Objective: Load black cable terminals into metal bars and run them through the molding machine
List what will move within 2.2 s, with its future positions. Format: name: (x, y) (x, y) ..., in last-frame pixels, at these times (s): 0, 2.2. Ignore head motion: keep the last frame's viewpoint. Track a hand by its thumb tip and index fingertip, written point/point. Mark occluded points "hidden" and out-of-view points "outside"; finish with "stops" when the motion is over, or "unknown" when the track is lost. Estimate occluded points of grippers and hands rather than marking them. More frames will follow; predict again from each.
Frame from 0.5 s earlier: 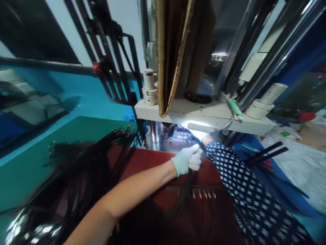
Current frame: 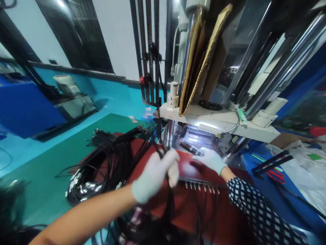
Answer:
metal terminal bar: (191, 149) (195, 157)
metal terminal bar: (200, 182) (208, 182)
black cable bundle with metal terminals: (203, 208) (199, 213)
left hand: (173, 154)/(178, 169) (201, 183)/(198, 182)
right hand: (194, 155)/(201, 156) outside

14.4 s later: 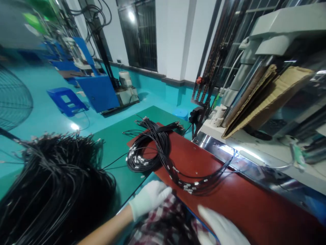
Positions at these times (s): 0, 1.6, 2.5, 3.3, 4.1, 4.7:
left hand: (170, 187)/(163, 198) outside (260, 183)/(257, 185) (251, 206)/(247, 208) (247, 177)/(250, 180) (219, 167)/(216, 164)

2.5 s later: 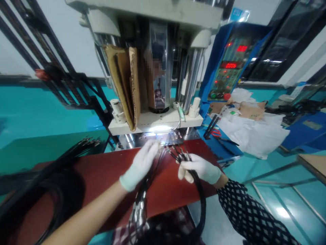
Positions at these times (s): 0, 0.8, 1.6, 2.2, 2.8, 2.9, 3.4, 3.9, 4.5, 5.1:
metal terminal bar: hidden hidden hidden (154, 150) (134, 157) (143, 158) (147, 160) (146, 161) (146, 162) (147, 156)
black cable bundle with metal terminals: (198, 184) hidden (190, 191) (194, 195) (185, 190) (185, 192) (184, 198) (182, 203) (178, 196) (180, 199)
left hand: (162, 149)/(166, 149) (170, 165)/(171, 168) (161, 147)/(167, 146) (149, 152)/(148, 150) (131, 157)/(133, 167) (142, 152)/(145, 164) (150, 152)/(150, 163) (150, 153)/(148, 164) stops

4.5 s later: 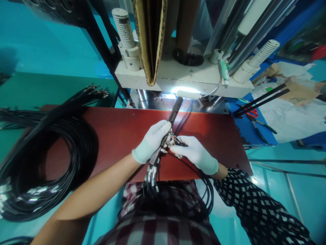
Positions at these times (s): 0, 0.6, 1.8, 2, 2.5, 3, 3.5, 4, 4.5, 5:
right hand: (169, 148)/(175, 152) (167, 144)/(171, 149) (169, 142)/(173, 147) (171, 138)/(174, 143) (175, 133)/(177, 140) (171, 137)/(175, 143) (180, 127)/(177, 135) (179, 127)/(182, 137) (176, 132)/(186, 137) (192, 122)/(181, 127)

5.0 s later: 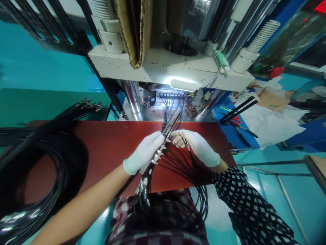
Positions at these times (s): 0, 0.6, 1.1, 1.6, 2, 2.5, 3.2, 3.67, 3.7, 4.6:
black cable bundle with metal terminals: (195, 182) (198, 183) (199, 186) (199, 187) (199, 188) (199, 190) (200, 189) stops
left hand: (165, 136)/(161, 146) (167, 139)/(165, 148) (169, 145)/(161, 151) (168, 141)/(166, 149) (167, 141)/(165, 148) (167, 142)/(167, 149) (170, 142)/(167, 151) (162, 143)/(165, 150) (161, 144)/(165, 151) (170, 147)/(161, 153)
right hand: (180, 131)/(171, 136) (175, 142)/(175, 143) (171, 145)/(178, 151) (188, 145)/(186, 145) (184, 155)/(182, 152) (183, 152)/(183, 151) (182, 143)/(186, 151) (183, 147)/(184, 152) (185, 144)/(185, 150) (178, 142)/(181, 146)

